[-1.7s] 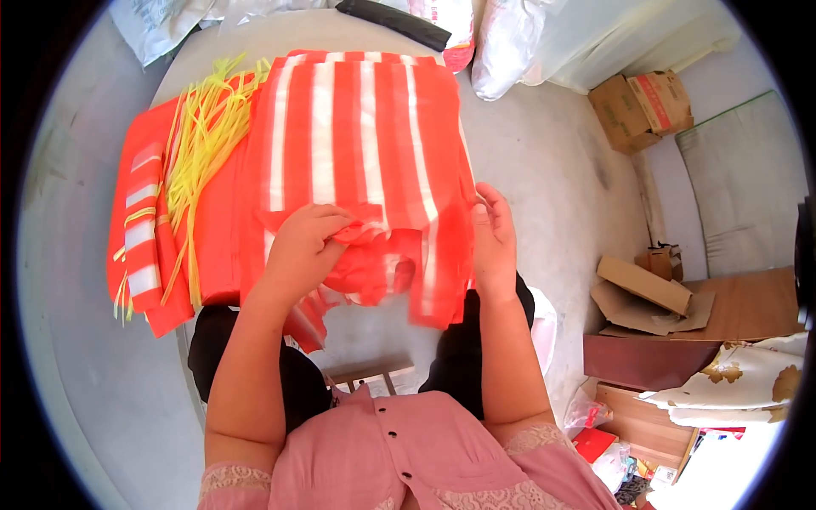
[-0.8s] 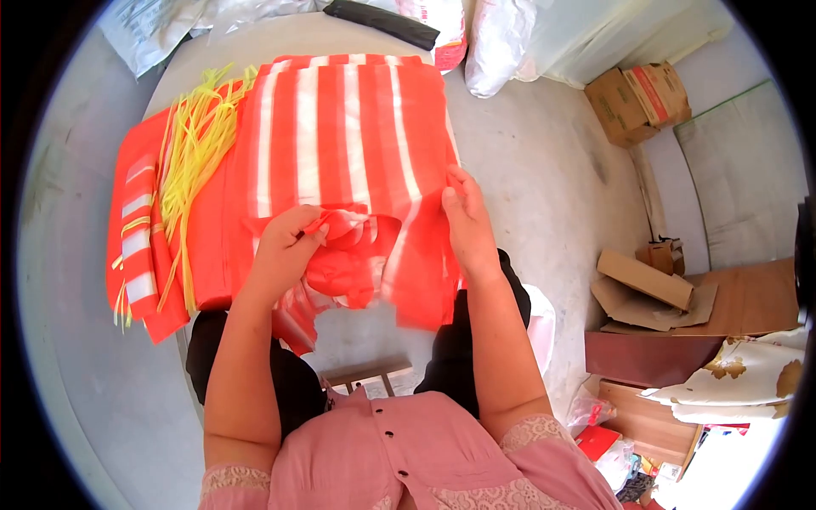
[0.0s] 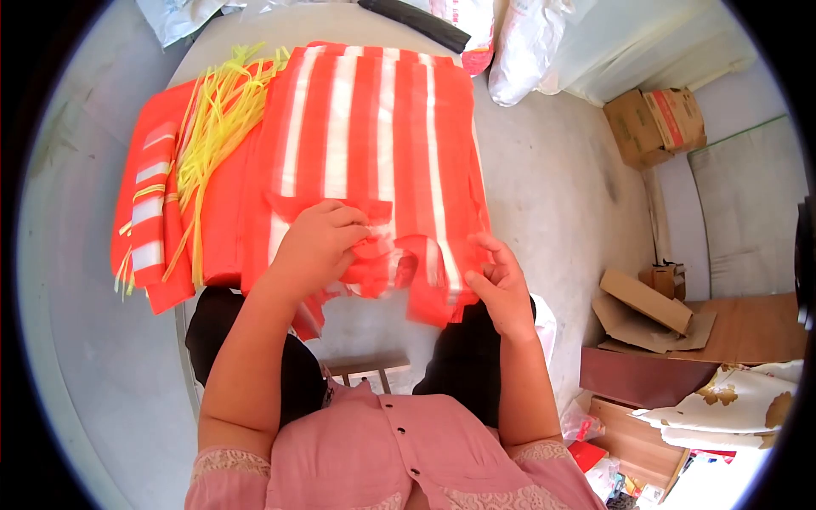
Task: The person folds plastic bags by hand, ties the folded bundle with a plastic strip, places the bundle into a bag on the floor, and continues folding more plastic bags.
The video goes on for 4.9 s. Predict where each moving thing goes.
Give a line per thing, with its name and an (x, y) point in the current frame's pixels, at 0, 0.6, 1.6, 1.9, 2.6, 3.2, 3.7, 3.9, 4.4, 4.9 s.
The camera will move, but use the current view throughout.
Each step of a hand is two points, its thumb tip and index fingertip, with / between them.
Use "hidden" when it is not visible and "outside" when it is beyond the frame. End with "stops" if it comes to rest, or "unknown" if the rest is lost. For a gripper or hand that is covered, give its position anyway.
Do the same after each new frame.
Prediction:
red and white striped plastic bag bundle: (372, 153) (360, 136) (359, 140) (360, 140) (360, 140) (353, 132) (351, 167) (352, 162) (362, 163) (366, 165)
left hand: (342, 247)/(367, 233) (339, 249)/(354, 239) (351, 242)/(363, 230) (360, 232)/(358, 220) (352, 225)/(355, 200) (307, 216)/(319, 195) (286, 242)/(280, 234) (282, 226)/(274, 229) (283, 218)/(273, 222) (275, 244)/(283, 214)
right hand: (467, 276)/(471, 238) (414, 206)/(394, 190) (373, 224)/(370, 189) (399, 226)/(397, 205) (387, 238)/(381, 216) (399, 222)/(383, 199) (407, 212)/(415, 217) (397, 196)/(408, 202) (456, 220)/(456, 199) (445, 243)/(447, 217)

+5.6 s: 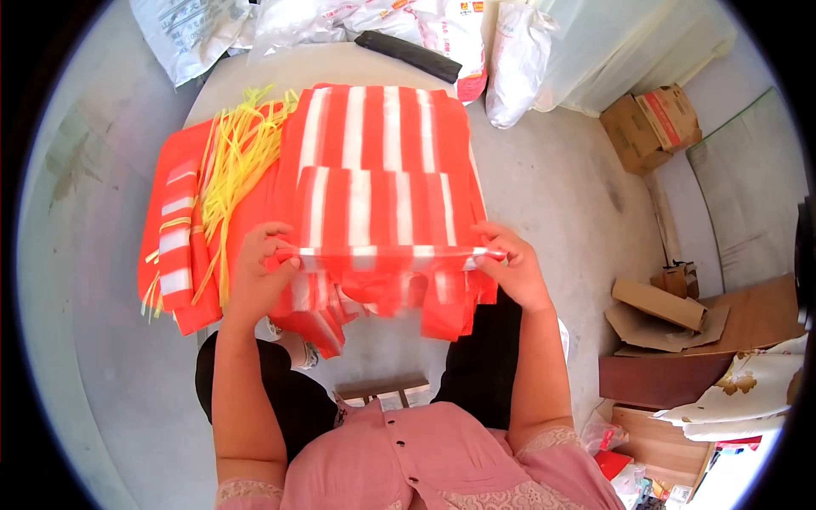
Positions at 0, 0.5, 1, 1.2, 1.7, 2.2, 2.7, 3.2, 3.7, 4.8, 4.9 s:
red and white striped plastic bag bundle: (380, 219) (388, 235) (385, 235) (381, 237) (379, 235) (376, 234) (378, 236) (375, 233) (377, 225) (397, 237) (397, 236)
left hand: (293, 257)/(295, 249) (305, 227)/(301, 233) (305, 219)/(299, 228) (299, 223)/(291, 230) (298, 221)/(283, 208) (354, 278)/(354, 228) (307, 278)/(322, 232) (297, 235)/(291, 223) (350, 251)/(369, 212) (362, 275)/(366, 228) (372, 273)/(376, 224)
right hand: (478, 255)/(476, 248) (476, 233)/(471, 222) (467, 249)/(459, 239) (460, 250)/(455, 237) (450, 252)/(454, 227) (378, 286)/(380, 229) (439, 278)/(424, 235) (466, 234)/(464, 220) (400, 252)/(383, 216) (412, 268)/(408, 252) (405, 275)/(397, 263)

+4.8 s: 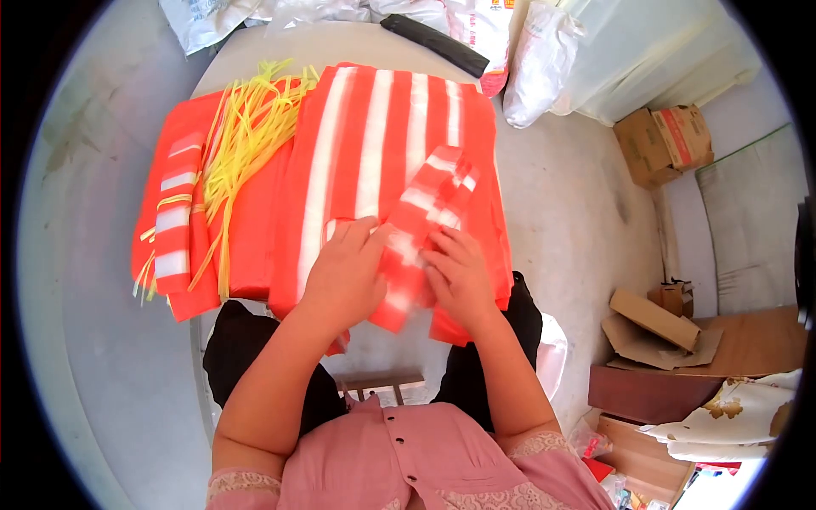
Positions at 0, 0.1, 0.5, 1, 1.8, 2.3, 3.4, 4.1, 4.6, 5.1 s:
red and white striped plastic bag bundle: (418, 236) (419, 235) (417, 230) (423, 226) (419, 224) (399, 212) (390, 223) (403, 221) (406, 235) (426, 240)
yellow plastic strip: hidden hidden hidden hidden hidden hidden hidden (224, 205) (302, 185) (338, 209)
left hand: (378, 274)/(387, 224) (389, 272)/(398, 220) (384, 273)/(408, 228) (383, 278)/(408, 241) (390, 281)/(411, 246) (378, 254)/(350, 197) (358, 266)/(345, 216) (242, 230)/(229, 220) (277, 206)/(326, 235) (384, 224)/(417, 247)
right hand: (431, 269)/(428, 253) (423, 276)/(416, 263) (420, 243)/(421, 242) (464, 172)/(466, 150) (441, 168)/(455, 146) (406, 143)/(406, 124) (390, 238)/(437, 186) (404, 228)/(436, 186) (412, 228)/(422, 195) (434, 233)/(465, 205)

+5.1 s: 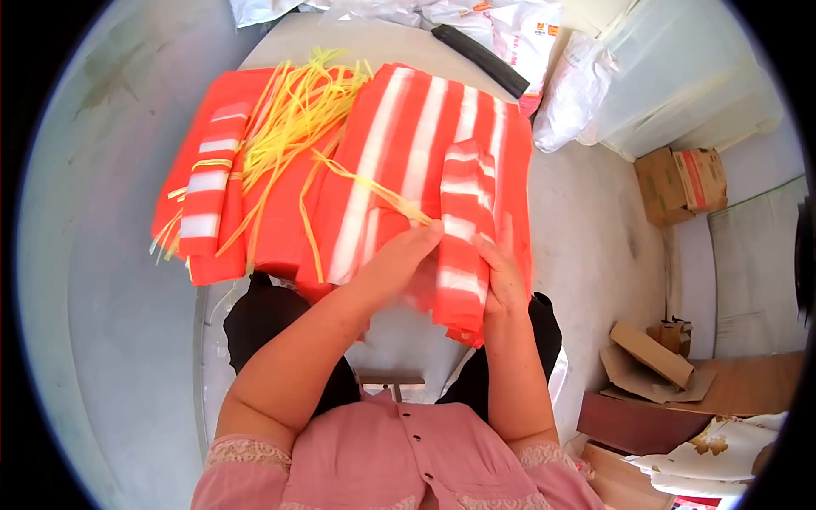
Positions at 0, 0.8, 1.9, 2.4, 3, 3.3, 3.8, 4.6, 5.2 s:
red and white striped plastic bag bundle: (464, 240) (484, 246) (491, 246) (489, 247) (510, 249) (500, 244) (505, 241) (495, 242) (508, 242)
yellow plastic strip: (389, 198) (430, 213) (452, 220) (456, 226) (510, 232) (502, 226) (506, 227) (496, 233) (509, 229)
left hand: (433, 217)/(456, 246) (471, 255)/(455, 221) (479, 270)/(464, 217) (422, 226)/(428, 211) (510, 238)/(524, 218) (495, 227)/(499, 215) (503, 227)/(503, 221) (468, 225)/(469, 212) (486, 224)/(488, 217)
right hand: (474, 235)/(500, 215) (521, 258)/(522, 240) (502, 230)/(487, 225) (497, 235)/(487, 225) (496, 234)/(490, 224) (496, 226)/(488, 221) (514, 231)/(508, 219) (519, 238)/(512, 234) (530, 233)/(528, 233)

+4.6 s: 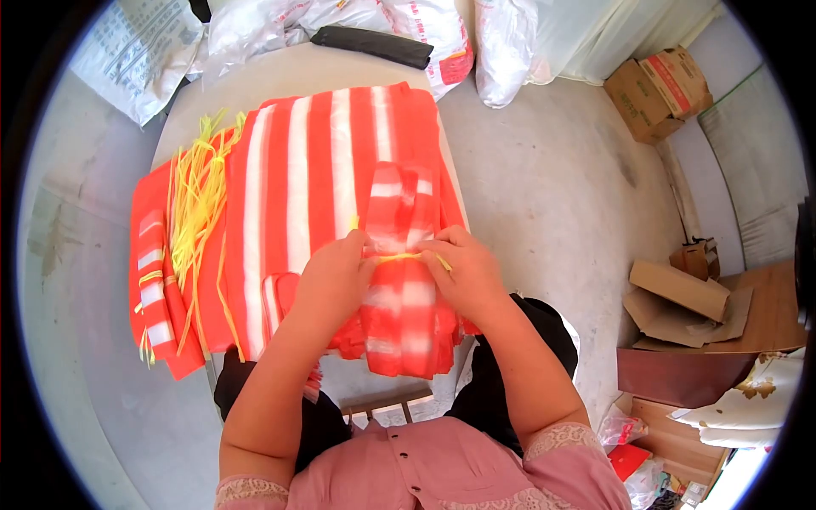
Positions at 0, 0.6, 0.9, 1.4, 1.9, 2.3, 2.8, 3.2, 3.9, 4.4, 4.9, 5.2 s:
red and white striped plastic bag bundle: (402, 268) (415, 264) (416, 263) (414, 270) (414, 273) (411, 269) (408, 272) (405, 272) (408, 269) (383, 272) (421, 262) (420, 278)
yellow plastic strip: (399, 256) (412, 247) (415, 248) (395, 251) (413, 238) (395, 241) (396, 247) (400, 257) (402, 258) (380, 265) (420, 261) (400, 268)
left hand: (365, 259)/(362, 244) (377, 255)/(381, 244) (381, 256)/(379, 254) (381, 262)/(376, 268) (394, 255)/(395, 241) (391, 243)/(392, 250) (388, 256)/(386, 255) (389, 251)/(387, 253) (387, 286)/(378, 270) (370, 269)/(383, 258) (415, 319)/(412, 291) (410, 325)/(412, 300)
right hand: (426, 255)/(422, 249) (443, 242)/(443, 241) (431, 241)/(437, 246) (405, 258)/(418, 257) (400, 256)/(403, 249) (408, 255)/(404, 239) (411, 252)/(400, 235) (410, 261)/(402, 252) (433, 260)/(438, 222) (422, 243)/(427, 204) (434, 225)/(465, 176) (401, 256)/(400, 211)

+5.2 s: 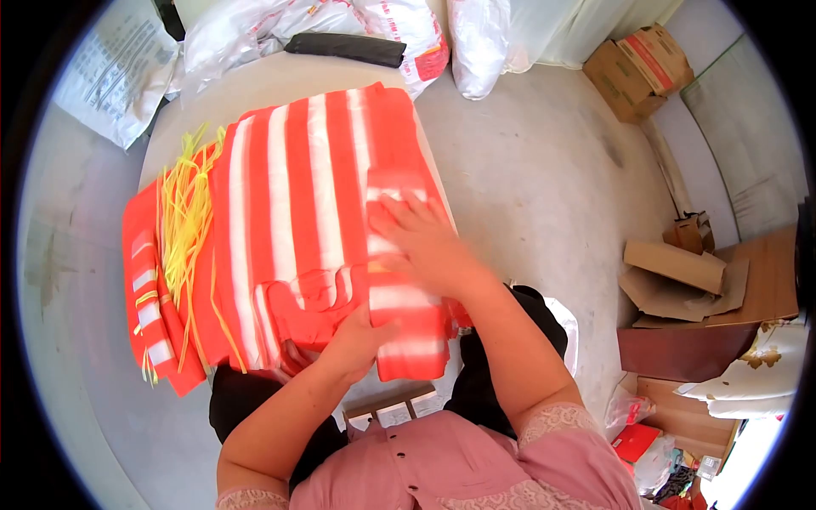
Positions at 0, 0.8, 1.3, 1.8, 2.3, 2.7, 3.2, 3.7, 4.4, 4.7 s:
red and white striped plastic bag bundle: (407, 274) (425, 292) (460, 304) (586, 326) (553, 391) (528, 372) (526, 365) stops
yellow plastic strip: (386, 266) (424, 291) (458, 284) (591, 312) (555, 386) (528, 370) stops
left hand: (401, 322)/(402, 297) (419, 348)/(415, 316) (456, 340)/(450, 313) (545, 436)/(546, 417) (508, 415)/(508, 417) (493, 414)/(495, 417) (494, 416)/(497, 419) (493, 418)/(498, 420) (488, 417)/(493, 420) (485, 417)/(490, 421)
right hand: (386, 254)/(381, 210) (439, 198)/(453, 170) (487, 265)/(492, 226) (600, 328)/(598, 281) (556, 395)/(563, 372) (528, 376)/(543, 355) (533, 371)/(543, 351) (512, 396)/(513, 384) (518, 384)/(522, 381) (525, 384)/(533, 382)

